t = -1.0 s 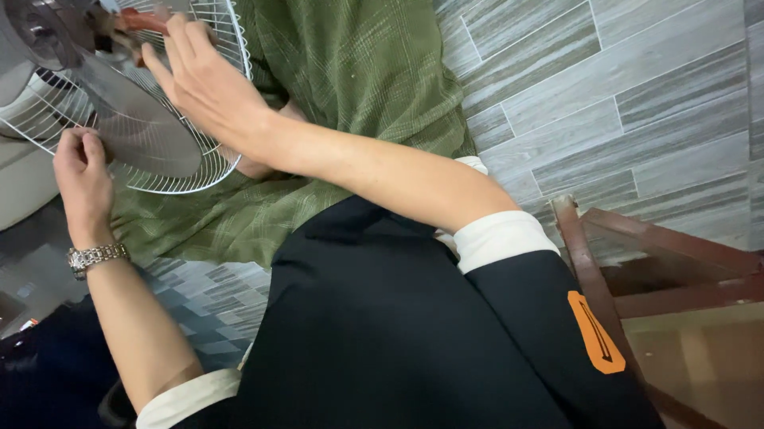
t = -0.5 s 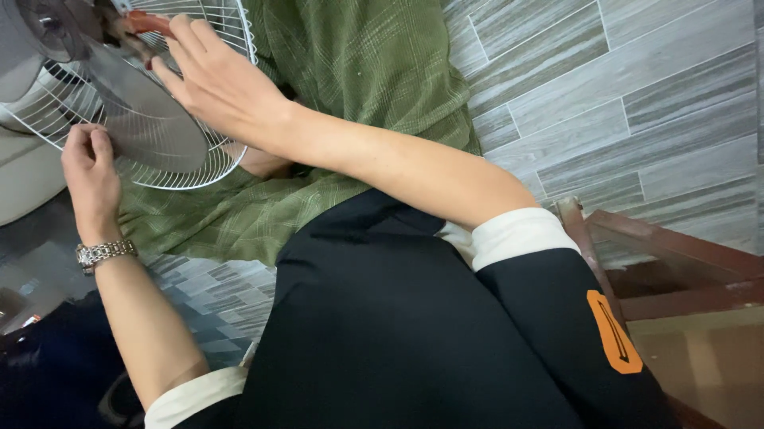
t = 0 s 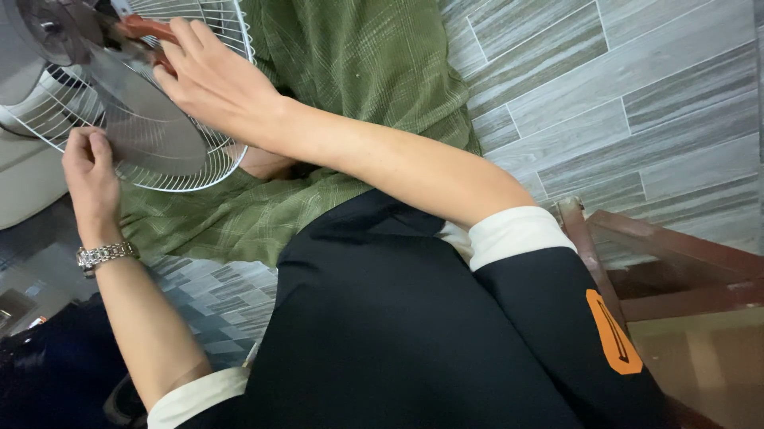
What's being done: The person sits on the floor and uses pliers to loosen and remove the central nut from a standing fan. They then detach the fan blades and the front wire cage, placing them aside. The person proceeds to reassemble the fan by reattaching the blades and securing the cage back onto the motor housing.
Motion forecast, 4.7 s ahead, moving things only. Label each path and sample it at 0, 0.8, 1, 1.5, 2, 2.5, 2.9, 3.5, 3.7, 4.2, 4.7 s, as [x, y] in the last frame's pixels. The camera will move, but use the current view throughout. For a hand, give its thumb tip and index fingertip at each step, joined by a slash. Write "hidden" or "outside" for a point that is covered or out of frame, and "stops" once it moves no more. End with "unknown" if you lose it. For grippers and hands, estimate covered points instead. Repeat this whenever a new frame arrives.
red-handled pliers: [143, 36] [153, 44] [178, 58] [260, 86] [222, 114] [279, 111] [241, 103] [234, 111] [225, 111] [247, 86] [248, 65]
left hand: [99, 136]/[108, 139] [138, 137]/[147, 137] [137, 154]/[156, 151] [156, 157]/[171, 148] [165, 168]/[184, 157] [163, 162]/[184, 151] [144, 164]/[163, 151] [155, 166]/[172, 153] [159, 165]/[176, 152] [174, 166]/[187, 152] [177, 171]/[188, 156]
right hand: [181, 68]/[179, 61] [207, 70]/[146, 33] [227, 83]/[204, 61] [253, 49]/[266, 63] [205, 94]/[225, 88] [256, 67]/[286, 101] [235, 110]/[246, 90] [227, 90]/[241, 97] [207, 86]/[230, 83] [229, 77]/[260, 71] [247, 65]/[258, 71]

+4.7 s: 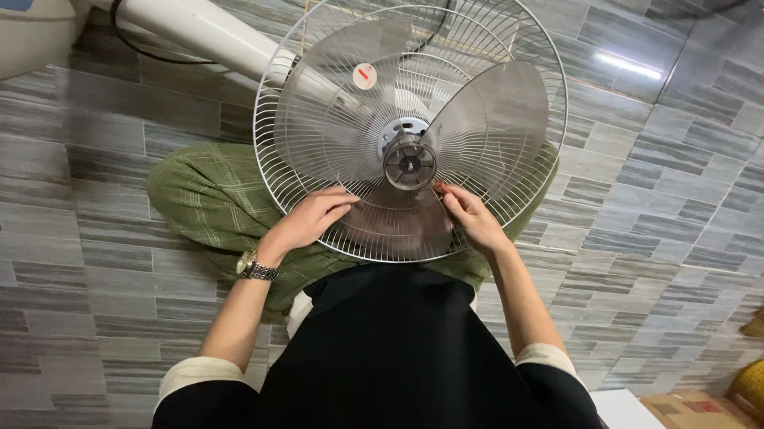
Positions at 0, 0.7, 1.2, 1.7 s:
red-handled pliers: [438, 191] [434, 192] [439, 193] [454, 210]
right hand: [447, 198]/[433, 194] [446, 200]/[432, 195] [444, 203]/[431, 199] [471, 223]/[460, 211]

